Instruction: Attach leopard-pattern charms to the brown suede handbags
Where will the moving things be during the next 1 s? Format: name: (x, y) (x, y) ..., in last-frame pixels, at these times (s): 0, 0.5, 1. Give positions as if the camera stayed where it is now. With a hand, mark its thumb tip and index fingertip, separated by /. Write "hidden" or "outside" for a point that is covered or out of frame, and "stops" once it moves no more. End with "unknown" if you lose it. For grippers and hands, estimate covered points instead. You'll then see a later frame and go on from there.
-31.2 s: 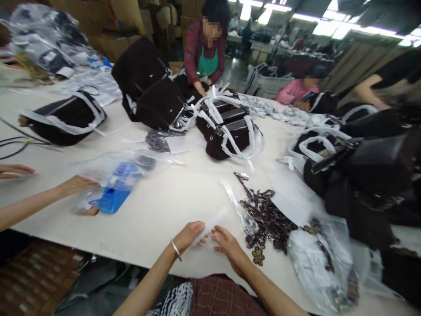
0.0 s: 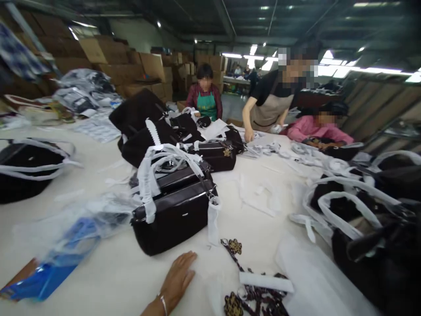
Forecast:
dark brown suede handbag with white-wrapped handles: (174, 215) (176, 200) (171, 188)
left hand: (193, 270)/(198, 256) (183, 211)/(188, 219) (180, 194)/(185, 203)

